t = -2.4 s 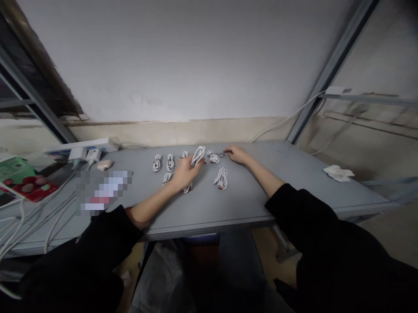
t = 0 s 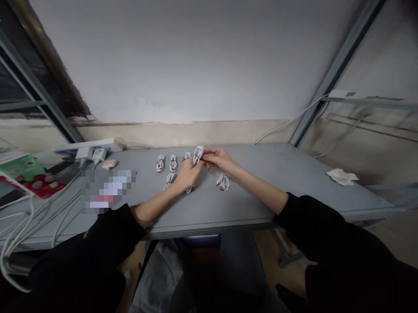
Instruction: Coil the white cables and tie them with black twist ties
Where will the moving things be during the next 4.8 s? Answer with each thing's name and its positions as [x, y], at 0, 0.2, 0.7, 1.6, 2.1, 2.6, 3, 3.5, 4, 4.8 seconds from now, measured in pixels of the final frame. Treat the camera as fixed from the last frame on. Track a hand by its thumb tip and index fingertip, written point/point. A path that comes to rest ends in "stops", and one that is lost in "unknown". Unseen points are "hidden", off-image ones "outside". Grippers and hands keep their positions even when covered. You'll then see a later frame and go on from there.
white coiled cable: [198, 155] [194, 152] [193, 153] [196, 151] [201, 150] [205, 150] [207, 152] [204, 153] [204, 152] [205, 157]
left hand: [203, 160]/[203, 167] [202, 156]/[202, 165] [202, 153]/[202, 165] [204, 154]/[202, 164] [206, 157]/[208, 163] [204, 159]/[206, 164] [202, 154]/[202, 154] [197, 151]/[196, 157] [198, 154]/[200, 156] [207, 162]/[205, 162]

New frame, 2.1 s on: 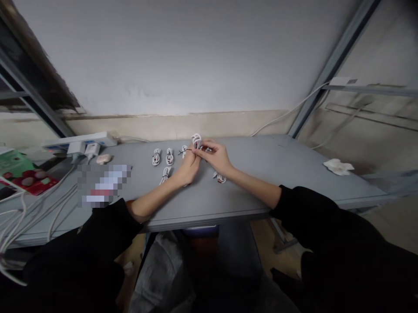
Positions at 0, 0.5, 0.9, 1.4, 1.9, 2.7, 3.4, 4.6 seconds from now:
white coiled cable: [197, 143] [202, 142] [203, 144] [200, 145] [200, 144] [201, 149] [200, 147] [210, 153]
black twist tie: [191, 150] [198, 148] [199, 145] [197, 146] [197, 146] [201, 150] [198, 151] hidden
left hand: [202, 150]/[205, 156] [201, 152]/[203, 156] [198, 147]/[198, 147] [193, 144]/[192, 150] [194, 146]/[196, 148] [204, 154]/[201, 155] [203, 154]/[200, 156] [202, 154]/[205, 157]
right hand: [193, 149]/[193, 148] [197, 142]/[197, 147] [198, 141]/[198, 146] [197, 144]/[198, 147] [196, 143]/[195, 146] [198, 144]/[197, 153] [194, 149]/[193, 150] [199, 142]/[202, 134]

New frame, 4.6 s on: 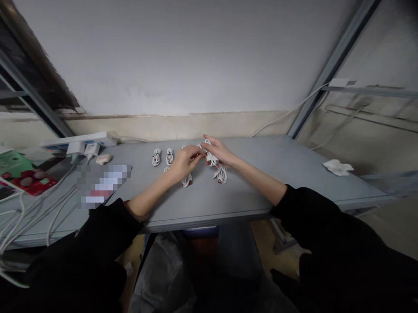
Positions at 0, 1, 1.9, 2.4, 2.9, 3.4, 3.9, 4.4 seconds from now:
white coiled cable: [210, 153] [200, 145] [204, 145] [202, 149] [207, 157] [206, 173] stops
white coiled cable: [221, 175] [221, 175] [221, 175] [221, 175] [221, 175] [221, 175] [221, 174] [228, 170]
left hand: [203, 154]/[205, 157] [198, 146]/[198, 148] [198, 148]/[196, 149] [200, 151]/[200, 154] [200, 157]/[205, 160] [200, 169]/[202, 171] stops
right hand: [199, 143]/[203, 134] [199, 141]/[213, 152] [200, 147]/[198, 146] [200, 147]/[200, 134] [202, 154]/[199, 151] [202, 165]/[201, 163] [216, 164]/[216, 154] [224, 161]/[213, 145]

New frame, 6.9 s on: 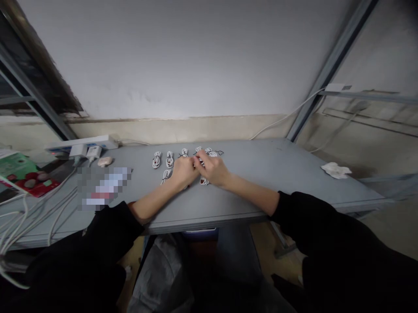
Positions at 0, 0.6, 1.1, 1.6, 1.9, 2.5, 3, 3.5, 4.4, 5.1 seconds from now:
white coiled cable: [201, 162] [202, 150] [194, 147] [194, 146] [194, 145] [192, 144] [200, 150] [200, 148] [199, 151] [198, 154]
black twist tie: [219, 153] [219, 153] [222, 153] [206, 145] [203, 149] [205, 150] [206, 150] [205, 151] [201, 150] [200, 150]
left hand: [200, 163]/[199, 170] [201, 156]/[200, 160] [196, 150]/[196, 160] [197, 148]/[200, 155] [197, 148]/[199, 155] [196, 146]/[198, 152] [202, 156]/[203, 158] [201, 152]/[202, 158] [199, 155]/[201, 150] [204, 154]/[202, 152]
right hand: [194, 160]/[192, 160] [223, 130]/[220, 133] [222, 152]/[222, 155] [206, 147]/[202, 147] [201, 154]/[200, 155] [206, 148]/[205, 148] [202, 152]/[203, 139] [201, 152]/[202, 147] [203, 144]/[203, 150] [205, 145]/[203, 152]

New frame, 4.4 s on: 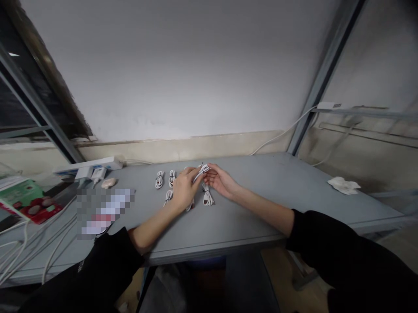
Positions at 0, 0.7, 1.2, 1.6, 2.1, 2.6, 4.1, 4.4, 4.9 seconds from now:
white coiled cable: [201, 171] [200, 174] [203, 174] [203, 174] [206, 173] [210, 170] [207, 174] [206, 175] [205, 170]
left hand: [202, 174]/[203, 168] [206, 174]/[205, 171] [208, 174]/[205, 178] [206, 174]/[204, 178] [208, 173]/[206, 174] [204, 173]/[204, 172] [205, 177]/[203, 172] stops
right hand: [205, 163]/[205, 170] [207, 164]/[205, 171] [203, 170]/[205, 173] [202, 169]/[207, 173] [204, 168]/[209, 173] [204, 167]/[208, 172] [204, 169]/[202, 173] [204, 170]/[201, 174] [203, 174]/[199, 161]

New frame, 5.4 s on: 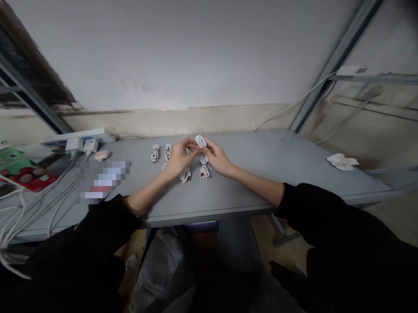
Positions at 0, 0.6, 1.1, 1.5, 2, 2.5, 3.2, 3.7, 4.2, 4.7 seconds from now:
white coiled cable: [202, 148] [202, 146] [204, 145] [204, 145] [203, 145] [201, 146] [201, 146] [202, 145] [213, 142] [217, 160]
black twist tie: [201, 149] [201, 148] [201, 147] [202, 147] [201, 147] [200, 145] [200, 145] [200, 141] [213, 139] hidden
left hand: [202, 150]/[199, 146] [201, 152]/[199, 153] [201, 147]/[199, 153] [204, 146]/[201, 151] [201, 146]/[199, 148] [198, 143]/[197, 146] [198, 144]/[197, 147] [197, 141]/[196, 143] [194, 143]/[196, 145] [185, 139]/[186, 137]
right hand: [201, 146]/[196, 134] [201, 147]/[197, 133] [202, 146]/[196, 130] [202, 146]/[196, 129] [201, 147]/[194, 131] [199, 143]/[198, 142] [199, 143]/[201, 141] [199, 140]/[199, 141] [212, 138]/[211, 140] [215, 156]/[214, 151]

